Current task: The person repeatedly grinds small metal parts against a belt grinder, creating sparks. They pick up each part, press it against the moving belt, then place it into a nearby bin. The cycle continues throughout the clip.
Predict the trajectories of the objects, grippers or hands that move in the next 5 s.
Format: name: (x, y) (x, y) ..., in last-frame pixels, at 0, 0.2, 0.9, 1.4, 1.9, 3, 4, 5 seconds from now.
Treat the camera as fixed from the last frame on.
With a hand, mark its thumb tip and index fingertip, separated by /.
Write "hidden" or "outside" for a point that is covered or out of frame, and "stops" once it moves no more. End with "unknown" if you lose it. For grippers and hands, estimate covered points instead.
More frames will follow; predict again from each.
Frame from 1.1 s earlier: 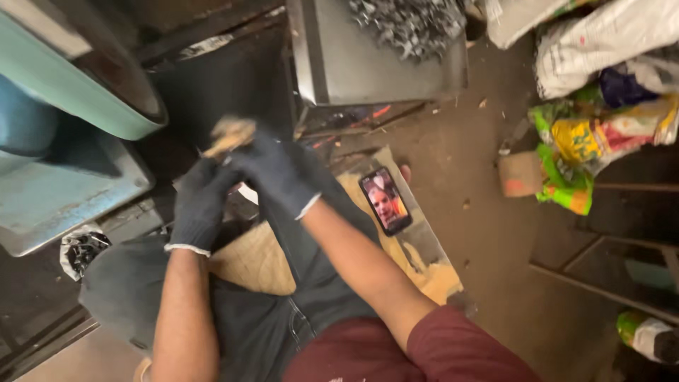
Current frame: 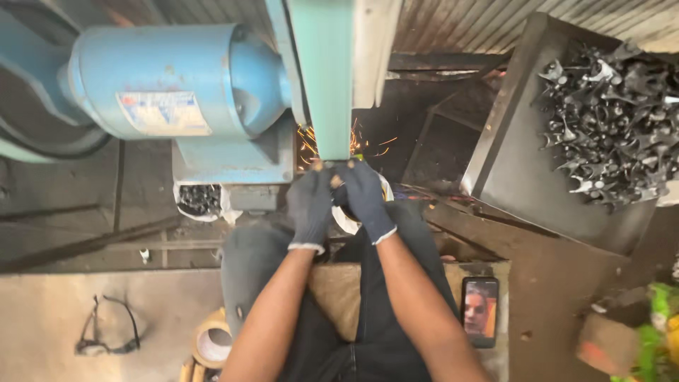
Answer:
small metal part: (337, 168) (363, 157) (351, 155) (351, 178) (333, 158) (347, 178) (340, 155) (352, 191)
left hand: (323, 170)/(323, 178) (353, 164)/(353, 164) (349, 158)/(345, 164) (345, 185)/(332, 187) (326, 164)/(328, 167) (331, 188)/(330, 173) (342, 161)/(338, 171) (343, 191)/(353, 190)
right hand: (342, 169)/(338, 165) (370, 164)/(369, 157) (364, 160)/(360, 154) (357, 184)/(355, 174) (342, 164)/(340, 166) (352, 184)/(345, 178) (358, 152)/(353, 156) (347, 214)/(342, 181)

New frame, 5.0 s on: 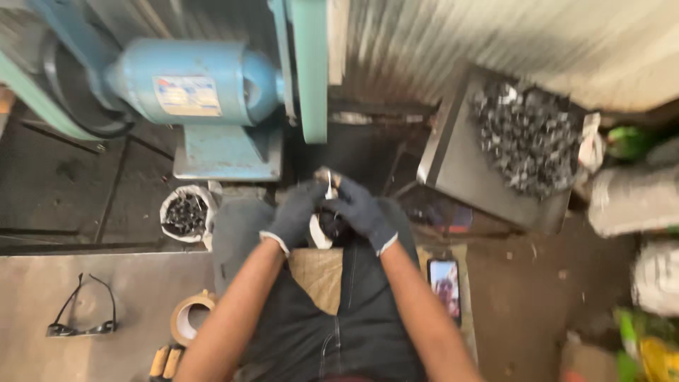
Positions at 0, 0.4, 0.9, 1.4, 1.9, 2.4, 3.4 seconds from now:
small metal part: (330, 185) (318, 168) (327, 174) (316, 163) (319, 166) (336, 165) hidden
left hand: (323, 185)/(331, 187) (313, 178)/(315, 188) (318, 181)/(317, 183) (313, 163)/(309, 166) (315, 176)/(321, 184) (323, 178)/(322, 186) (331, 195)/(323, 196)
right hand: (326, 201)/(322, 175) (315, 174)/(309, 169) (323, 183)/(321, 165) (315, 178)/(311, 162) (317, 173)/(312, 165) (333, 175)/(334, 159) (475, 174)/(494, 180)

